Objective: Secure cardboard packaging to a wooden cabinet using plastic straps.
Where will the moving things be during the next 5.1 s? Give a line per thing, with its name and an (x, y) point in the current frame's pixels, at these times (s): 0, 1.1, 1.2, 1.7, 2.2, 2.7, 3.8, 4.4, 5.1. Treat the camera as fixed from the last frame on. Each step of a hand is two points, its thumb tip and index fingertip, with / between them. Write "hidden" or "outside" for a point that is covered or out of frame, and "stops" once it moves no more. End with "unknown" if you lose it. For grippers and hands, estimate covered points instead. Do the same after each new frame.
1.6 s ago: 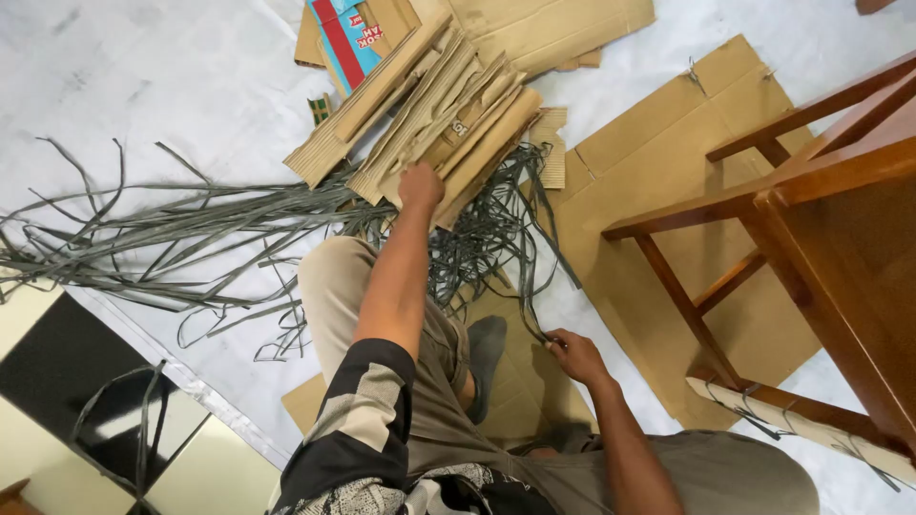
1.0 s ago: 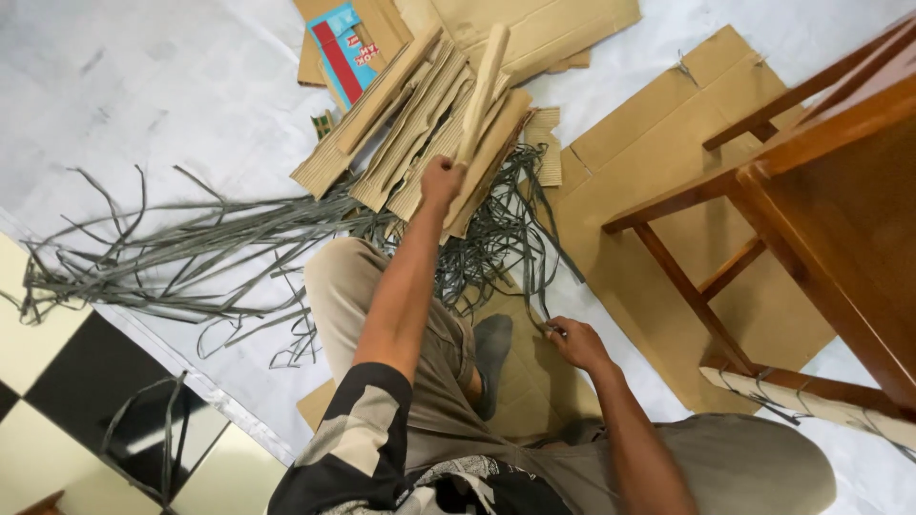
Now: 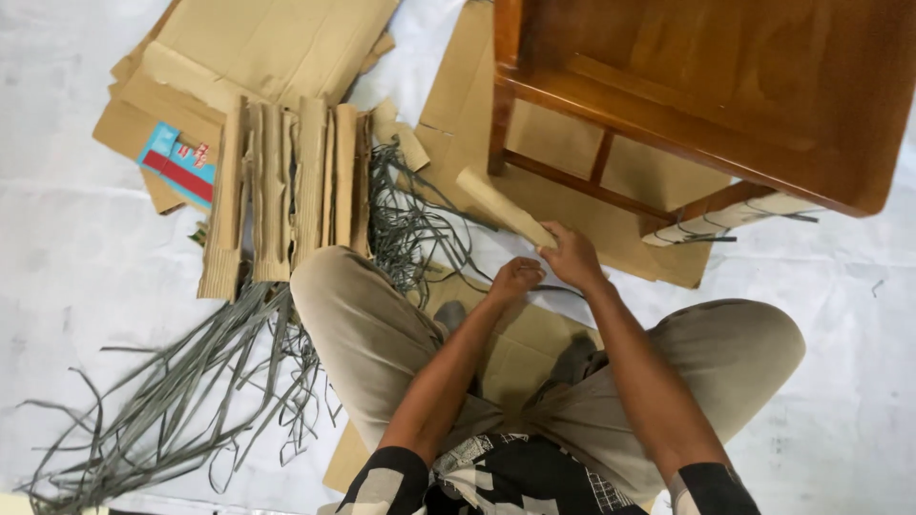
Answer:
folded cardboard strip: (508, 210) (574, 207) (575, 206) (574, 210) (572, 209) (572, 210) (565, 221) (568, 215) (573, 209)
left hand: (543, 275)/(539, 262) (534, 214)/(542, 188) (533, 215)/(543, 185) (529, 218)/(543, 184) (524, 197)/(539, 189) (526, 198)/(549, 184) (520, 216)/(533, 207) (519, 207)/(529, 203) (537, 203)/(545, 184)
right hand: (540, 253)/(540, 227) (592, 228)/(588, 198) (591, 228)/(592, 196) (590, 229)/(591, 198) (589, 230)/(592, 197) (588, 229)/(592, 198) (593, 236)/(590, 232) (593, 234)/(596, 227) (592, 230)/(600, 207)

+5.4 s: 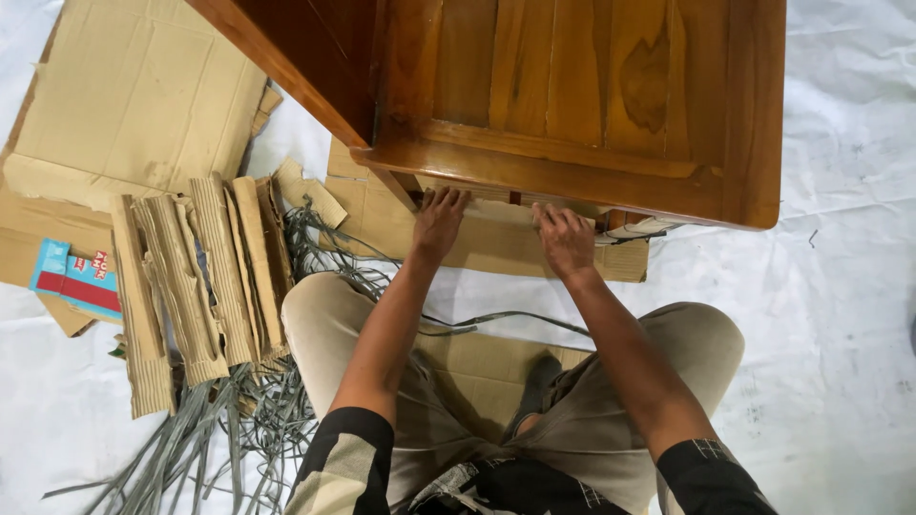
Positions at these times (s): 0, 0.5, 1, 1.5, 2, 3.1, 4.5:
folded cardboard strip: (505, 212) (504, 212) (504, 229) (500, 260) (499, 269) stops
short grey plastic strap: hidden hidden hidden hidden hidden (413, 325) (516, 274)
left hand: (459, 216)/(468, 192) (460, 214)/(463, 199) (466, 225)/(465, 215) (454, 271)/(462, 232) (439, 312)/(434, 294) (384, 292)/(388, 286) (502, 284)/(507, 276)
right hand: (541, 227)/(535, 208) (542, 221)/(540, 215) (545, 236)/(543, 230) (541, 274)/(539, 240) (493, 285)/(495, 255) (458, 336)/(452, 328) (530, 260)/(531, 264)

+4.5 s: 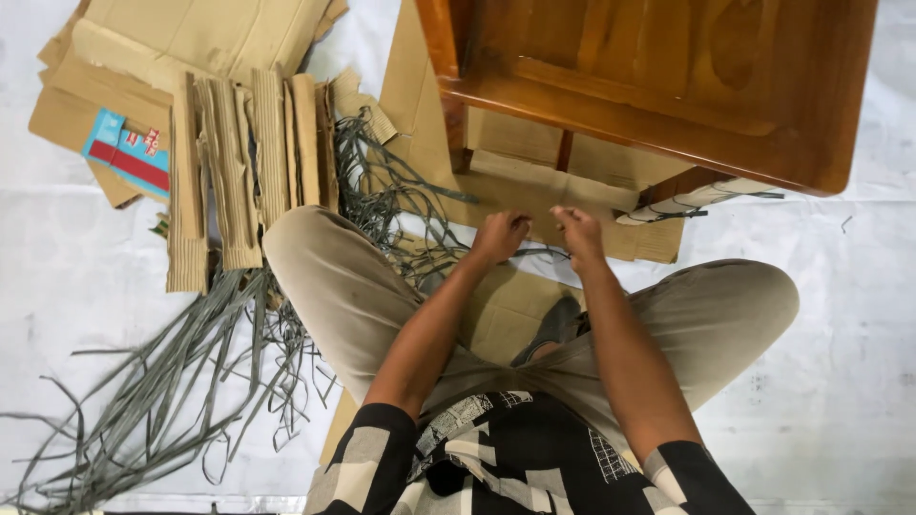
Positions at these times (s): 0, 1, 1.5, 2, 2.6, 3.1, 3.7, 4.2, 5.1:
short grey plastic strap: (541, 219) (581, 233) (573, 240) (568, 250) (566, 248) hidden hidden (582, 245) (561, 247)
left hand: (528, 226)/(532, 219) (560, 221)/(579, 213) (569, 235)/(559, 237) (569, 237)/(566, 233) (552, 238)/(551, 234) (545, 204)/(560, 208) (549, 209)/(560, 211) stops
right hand: (557, 207)/(557, 212) (589, 223)/(589, 225) (592, 221)/(593, 230) (585, 227)/(584, 233) (577, 247)/(568, 253) (606, 221)/(594, 240) (635, 201)/(615, 214) (614, 233)/(603, 235) (571, 233)/(569, 239)

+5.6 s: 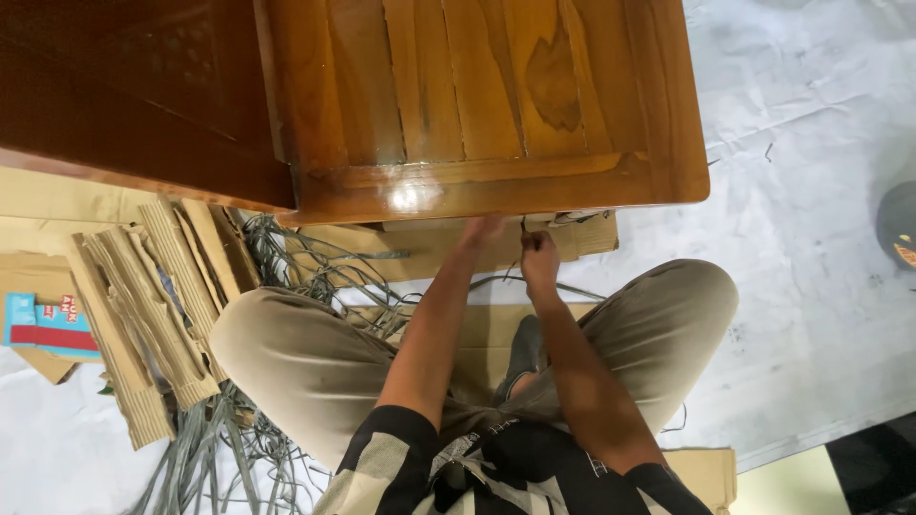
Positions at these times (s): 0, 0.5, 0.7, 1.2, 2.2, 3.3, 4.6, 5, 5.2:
left hand: (487, 224)/(501, 204) (514, 221)/(530, 209) (518, 221)/(526, 209) (517, 213)/(507, 218) (512, 218)/(514, 210) (525, 224)/(517, 217) (496, 205)/(506, 199) (492, 198)/(504, 195) (497, 197)/(504, 196)
right hand: (528, 233)/(526, 240) (524, 233)/(526, 218) (524, 226)/(523, 223) (523, 217)/(521, 220) (530, 235)/(526, 231) (532, 215)/(541, 217) (534, 217)/(533, 221) (533, 217)/(533, 229) (531, 223)/(530, 233)

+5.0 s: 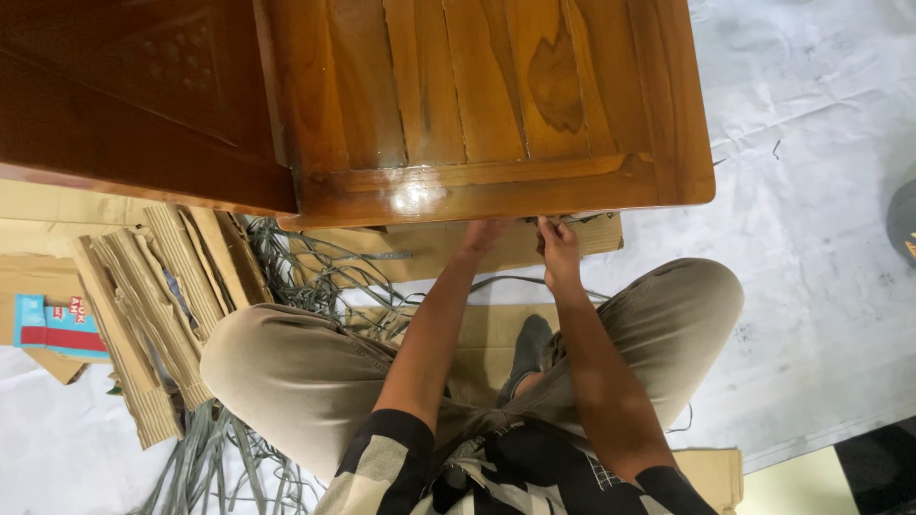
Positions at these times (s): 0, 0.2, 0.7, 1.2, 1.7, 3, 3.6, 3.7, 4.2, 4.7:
short grey plastic strap: (535, 222) (531, 222) (533, 222) (526, 222) (520, 225) (520, 220) (519, 221) stops
left hand: (495, 197)/(507, 193) (500, 196)/(507, 194) (505, 192)/(498, 196) (504, 205)/(484, 185) (495, 203)/(495, 188) (517, 216)/(509, 210) (514, 217)/(511, 209) (508, 216)/(512, 209) (510, 216)/(509, 214) (517, 216)/(509, 217)
right hand: (538, 216)/(537, 228) (536, 222)/(534, 232) (537, 230)/(533, 223) (534, 233)/(531, 232) (523, 220)/(517, 218) (529, 215)/(533, 217) (524, 217)/(526, 212) (523, 217)/(527, 213) (521, 213)/(520, 212) (522, 218)/(519, 221)

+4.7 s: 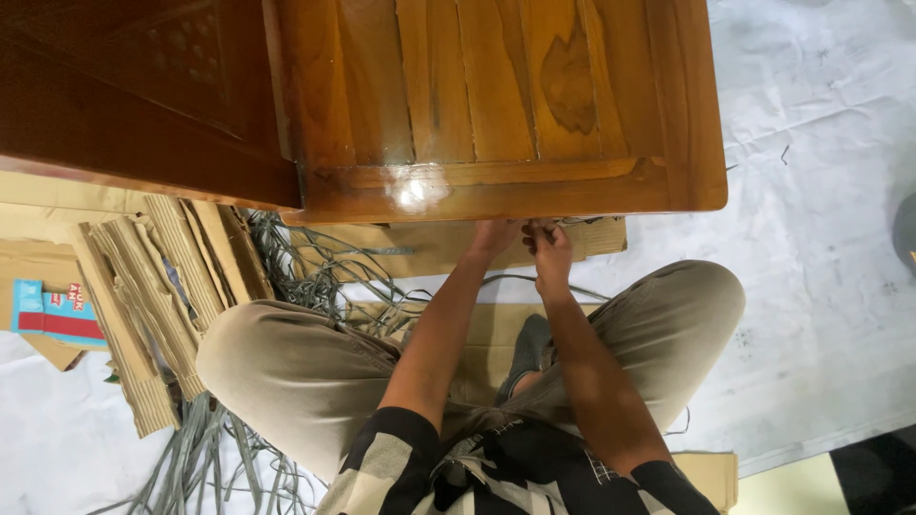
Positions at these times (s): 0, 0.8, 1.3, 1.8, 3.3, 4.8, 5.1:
short grey plastic strap: hidden hidden hidden hidden (435, 239) (487, 221) (502, 252)
left hand: (527, 218)/(519, 219) (512, 216)/(508, 220) (496, 245)/(494, 214) (417, 267)/(405, 252) (442, 253)/(432, 242) (490, 231)/(485, 227) (494, 217)/(496, 198)
right hand: (533, 220)/(530, 224) (526, 257)/(519, 251) (506, 262)/(502, 260) (457, 264)/(458, 263) (435, 237)/(438, 240) (495, 247)/(498, 252) (514, 263)/(511, 267)

